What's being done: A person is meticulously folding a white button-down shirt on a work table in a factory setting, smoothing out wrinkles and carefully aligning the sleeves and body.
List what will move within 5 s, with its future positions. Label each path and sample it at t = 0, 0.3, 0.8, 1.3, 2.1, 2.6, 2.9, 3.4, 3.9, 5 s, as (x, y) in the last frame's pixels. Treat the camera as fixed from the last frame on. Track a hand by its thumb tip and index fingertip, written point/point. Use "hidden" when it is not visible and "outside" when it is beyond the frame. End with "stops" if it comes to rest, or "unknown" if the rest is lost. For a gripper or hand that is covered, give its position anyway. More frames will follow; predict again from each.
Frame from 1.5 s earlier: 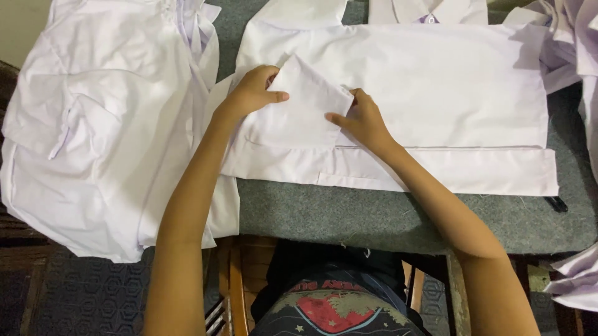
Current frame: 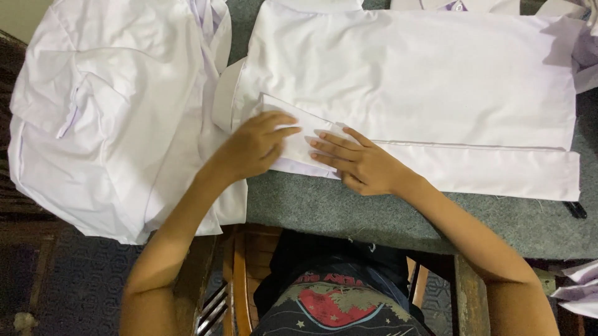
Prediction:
left hand: (280, 143)/(298, 136) (296, 149)/(310, 125) (259, 117)/(253, 97) (269, 104)/(259, 103) (295, 132)/(299, 102) (298, 135)/(299, 102) (297, 134)/(298, 101) (297, 135)/(299, 100) (300, 130)/(298, 99) (352, 4)/outside
right hand: (339, 171)/(312, 158) (330, 180)/(314, 159) (345, 145)/(350, 124) (340, 145)/(351, 133) (302, 153)/(301, 123) (361, 162)/(352, 135) (416, 165)/(410, 138) (511, 160)/(510, 129) (533, 150)/(543, 120) (523, 29)/(520, 22)

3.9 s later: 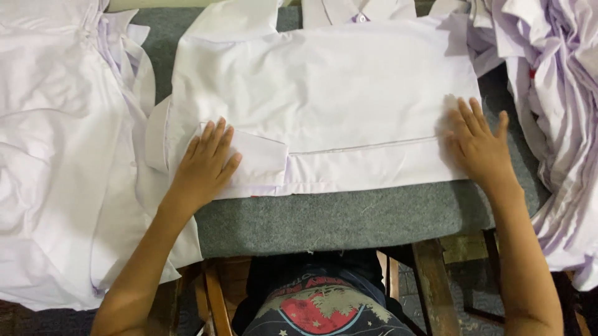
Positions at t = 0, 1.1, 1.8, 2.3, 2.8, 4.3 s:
white button-down shirt: (320, 114) (322, 117) (328, 117) (327, 127) stops
left hand: (237, 159)/(230, 128) (264, 30)/(266, 21) (273, 59)/(265, 74) (278, 127)/(277, 95) (210, 84)/(193, 88) (182, 67)/(195, 88)
right hand: (450, 136)/(452, 108) (423, 30)/(419, 24) (472, 53)/(454, 42) (447, 86)/(437, 68) (377, 105)/(368, 83) (276, 118)/(253, 102)

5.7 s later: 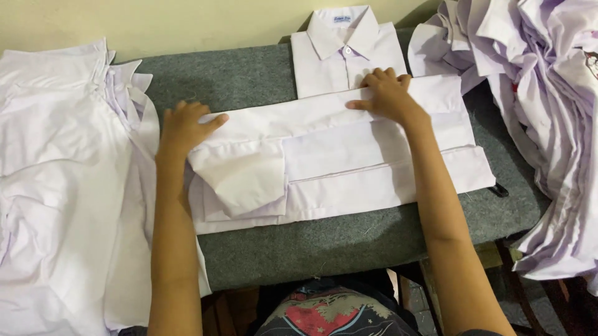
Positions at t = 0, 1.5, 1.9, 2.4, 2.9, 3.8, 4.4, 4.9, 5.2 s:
left hand: (227, 119)/(209, 120) (181, 120)/(183, 119) (176, 122)/(177, 123) (182, 124)/(185, 121) (182, 124)/(184, 118) (175, 122)/(178, 117) (183, 115)/(179, 144) (184, 113)/(164, 114) (184, 118)/(163, 114)
right hand: (347, 107)/(362, 91) (451, 96)/(456, 96) (453, 101)/(459, 91) (454, 94)/(461, 88) (451, 78)/(458, 80) (453, 84)/(459, 79) stops

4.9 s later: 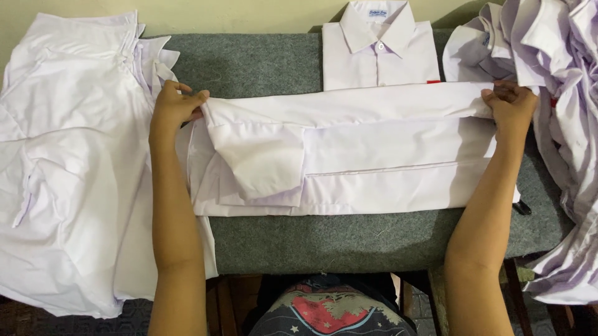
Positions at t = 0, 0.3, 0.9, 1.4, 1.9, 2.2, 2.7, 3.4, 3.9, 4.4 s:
left hand: (208, 92)/(188, 91) (208, 97)/(187, 91) (204, 103)/(190, 93) (194, 88)/(189, 96) (203, 101)/(200, 111) (202, 99)/(202, 109) (213, 98)/(200, 85) (320, 130)/(321, 97) (319, 133)/(324, 105) (316, 132)/(332, 112)
right hand: (485, 92)/(492, 85) (485, 90)/(492, 87) (485, 91)/(494, 86) (486, 89)/(495, 88) (483, 90)/(496, 87) (483, 89)/(496, 89) (486, 98)/(496, 91) (319, 127)/(323, 96) (335, 125)/(339, 97) (383, 115)/(391, 90)

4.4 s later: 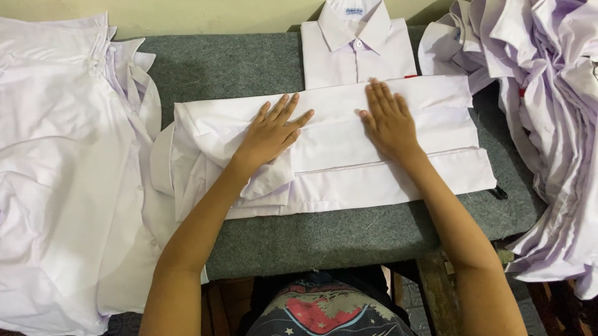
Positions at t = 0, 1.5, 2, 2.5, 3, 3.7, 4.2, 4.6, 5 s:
right hand: (362, 112)/(368, 87) (428, 98)/(438, 83) (357, 98)/(350, 76) (289, 118)/(283, 95) (289, 117)/(282, 95) (283, 133)/(271, 117) (259, 169)/(260, 157) (270, 145)/(281, 142) (264, 207)/(258, 198)

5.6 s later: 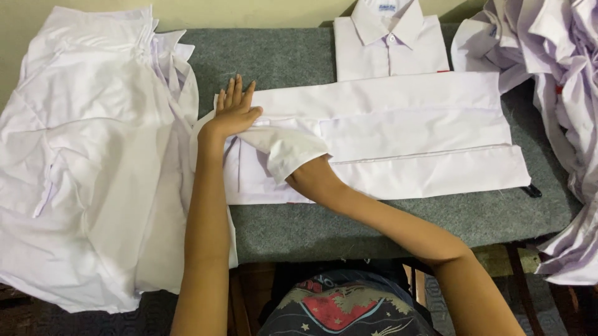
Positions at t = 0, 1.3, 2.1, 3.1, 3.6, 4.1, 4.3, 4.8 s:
left hand: (260, 109)/(251, 84) (256, 106)/(254, 83) (254, 110)/(254, 82) (248, 108)/(254, 79) (248, 108)/(253, 80) (248, 107)/(253, 80) (248, 108)/(254, 80) (254, 106)/(254, 80)
right hand: (283, 184)/(277, 171) (251, 182)/(234, 154) (282, 201)/(275, 198) (264, 216)/(266, 193) (269, 204)/(263, 194) (269, 211)/(267, 204) (274, 224)/(276, 221) (304, 186)/(294, 181)

